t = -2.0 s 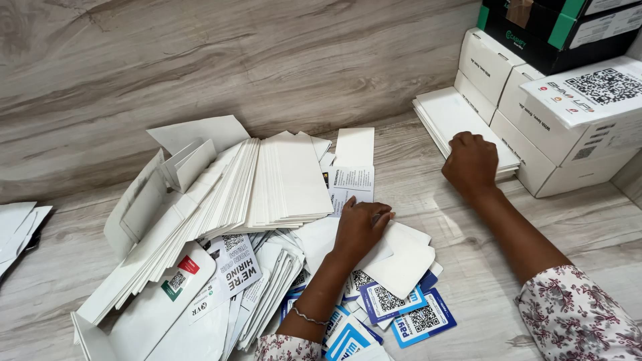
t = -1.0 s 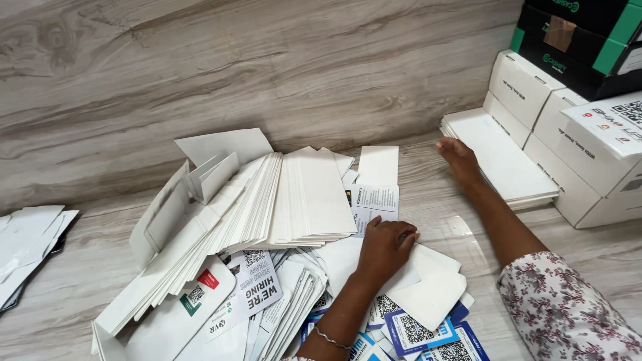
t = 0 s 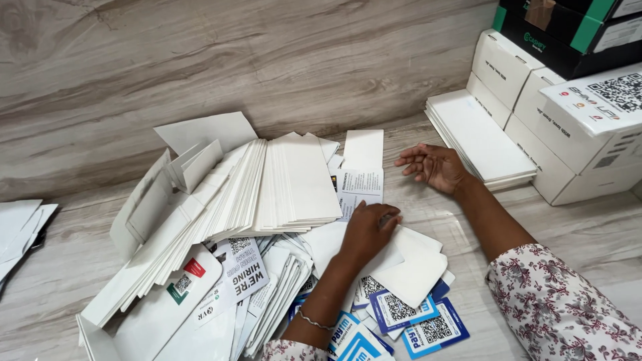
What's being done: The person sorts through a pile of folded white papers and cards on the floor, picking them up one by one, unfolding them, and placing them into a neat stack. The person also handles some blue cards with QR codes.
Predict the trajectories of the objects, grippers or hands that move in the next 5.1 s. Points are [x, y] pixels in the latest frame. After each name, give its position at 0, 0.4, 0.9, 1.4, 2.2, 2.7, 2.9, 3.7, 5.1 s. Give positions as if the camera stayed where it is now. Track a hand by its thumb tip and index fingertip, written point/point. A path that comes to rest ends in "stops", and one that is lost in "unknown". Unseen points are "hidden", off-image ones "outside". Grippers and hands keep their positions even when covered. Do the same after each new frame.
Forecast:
bunch of long white cards: [307, 178] [307, 178] [312, 174] [312, 175] [325, 155] [388, 131] [392, 141] [383, 141] [480, 131]
left hand: [397, 220]/[397, 214] [349, 208]/[315, 191] [345, 206]/[316, 186] [345, 204]/[320, 188] [348, 194]/[311, 162] [399, 209]/[357, 171] [373, 198]/[352, 170] [374, 194]/[373, 189] [389, 202]/[386, 189]
right hand: [420, 144]/[401, 153] [418, 161]/[403, 158] [429, 174]/[416, 167] [431, 173]/[419, 171] [420, 174]/[413, 174] [395, 185]/[393, 165] [400, 182]/[397, 165] [368, 220]/[423, 163] [468, 161]/[495, 145]

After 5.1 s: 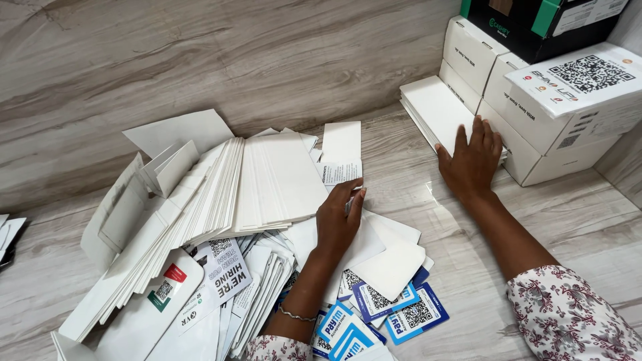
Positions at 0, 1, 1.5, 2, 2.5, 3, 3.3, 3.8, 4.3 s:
bunch of long white cards: [293, 176] [293, 176] [294, 169] [352, 165] [366, 155] [365, 133] [370, 130] [377, 137] [381, 132]
left hand: [363, 192]/[360, 179] [339, 197]/[303, 179] [325, 202]/[308, 189] [378, 208]/[345, 176] [370, 197]/[340, 167] [371, 196]/[337, 165] [371, 197]/[343, 165] [361, 191]/[360, 190] [381, 203]/[375, 199]
right hand: [439, 147]/[463, 130] [400, 182]/[395, 178] [405, 181]/[400, 176] [373, 188]/[382, 165] [379, 184]/[387, 158] [382, 183]/[401, 146] [384, 188]/[402, 153] [383, 191]/[403, 152] [373, 211]/[409, 148]

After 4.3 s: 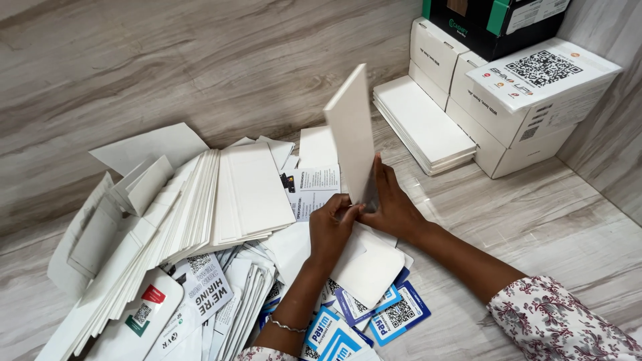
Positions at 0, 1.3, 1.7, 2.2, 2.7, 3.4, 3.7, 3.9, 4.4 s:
bunch of long white cards: [353, 138] [417, 118] [422, 125] stops
bunch of long white cards: [259, 187] [259, 187] [259, 187] [260, 184] [313, 168] [346, 180] [361, 166] [371, 156] [363, 147]
left hand: [359, 208]/[354, 204] [357, 205]/[359, 199] [307, 209]/[272, 194] [293, 208]/[269, 190] [324, 200]/[301, 177] [358, 210]/[333, 191] [353, 206]/[335, 189] [342, 209]/[317, 198] [303, 201]/[274, 198]
right hand: [352, 216]/[382, 152] [413, 150]/[422, 133] [379, 186]/[376, 177] [374, 191]/[375, 188] [368, 186]/[363, 181] [365, 187]/[366, 181] [371, 183]/[372, 171] [377, 176]/[381, 164] [376, 174]/[380, 158]

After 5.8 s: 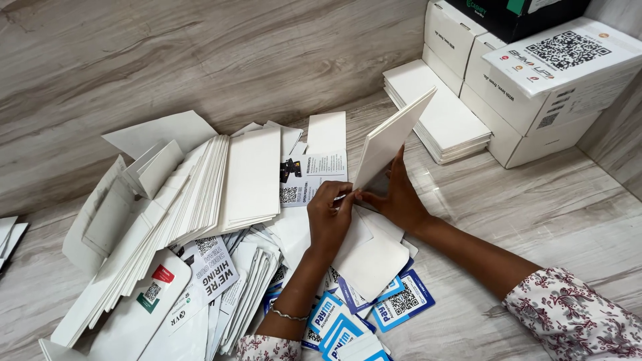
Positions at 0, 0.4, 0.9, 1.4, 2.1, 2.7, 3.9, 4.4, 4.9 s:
bunch of long white cards: [388, 142] [391, 142] [388, 138] [375, 130] [411, 70] [436, 101] [438, 106] stops
bunch of long white cards: [254, 174] [254, 174] [254, 174] [254, 174] [254, 174] [254, 174] [252, 172] [254, 173] [290, 164]
left hand: [355, 192]/[354, 187] [358, 194]/[356, 188] [361, 194]/[359, 189] [360, 193]/[357, 188] [359, 191]/[356, 180] [363, 192]/[360, 186] [280, 196]/[248, 186] [284, 195]/[257, 188] [310, 189]/[283, 176]
right hand: [357, 197]/[404, 141] [353, 203]/[406, 145] [356, 202]/[408, 143] [356, 204]/[402, 142] [396, 150]/[433, 100] [429, 139]/[431, 125] [391, 180]/[386, 177] [390, 181]/[385, 176] [377, 180]/[376, 174]

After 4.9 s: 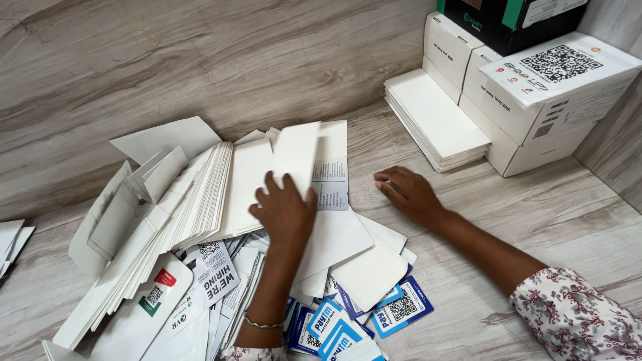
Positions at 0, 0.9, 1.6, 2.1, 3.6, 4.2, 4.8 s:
bunch of long white cards: [293, 168] [356, 140] [369, 142] [339, 135] [433, 109] [438, 114] [438, 114]
bunch of long white cards: hidden [255, 186] [255, 186] [255, 186] [254, 180] [268, 180] [351, 176]
left hand: [312, 193]/[286, 180] [358, 195]/[330, 165] [352, 193]/[352, 199] [354, 190]/[356, 200] [293, 203]/[275, 182] [302, 200]/[299, 201] [311, 201]/[294, 184]
right hand: [377, 185]/[377, 179] [385, 174]/[380, 161] [363, 201]/[407, 149] [355, 210]/[394, 146] [426, 147]/[428, 129] [376, 192]/[376, 185] [369, 193]/[380, 169]

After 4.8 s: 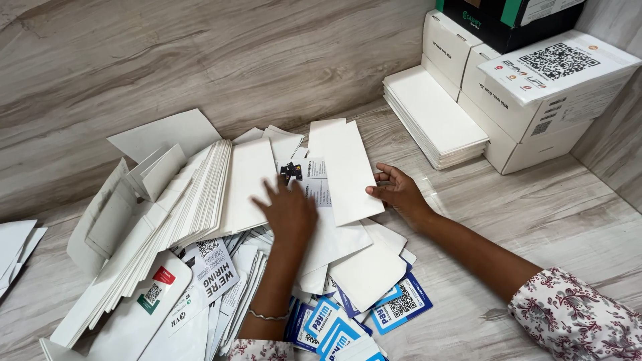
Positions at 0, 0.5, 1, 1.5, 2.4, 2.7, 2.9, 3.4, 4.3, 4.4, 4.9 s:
bunch of long white cards: [351, 172] [354, 174] [358, 163] [368, 133] [360, 131] [376, 81] [434, 63] [431, 105] [432, 108] stops
bunch of long white cards: hidden [253, 184] [253, 184] [253, 184] [253, 184] [253, 184] [253, 184] [253, 184] [250, 180] [254, 183] [334, 185]
left hand: [310, 198]/[294, 181] [327, 205]/[322, 181] [358, 198]/[332, 167] [362, 201]/[342, 165] [363, 200]/[358, 194] [367, 198]/[362, 194] [368, 197]/[366, 194] [344, 187]/[343, 186] [275, 202]/[251, 188] [280, 202]/[258, 191] [352, 216]/[337, 197]
right hand: [368, 190]/[379, 166] [372, 184]/[373, 170] [374, 186]/[385, 153] [391, 167]/[397, 141] [357, 209]/[396, 146] [384, 167]/[414, 121] [420, 139]/[453, 96] [429, 145]/[426, 131] [419, 150]/[424, 132] [408, 163]/[411, 145] [366, 189]/[370, 174]

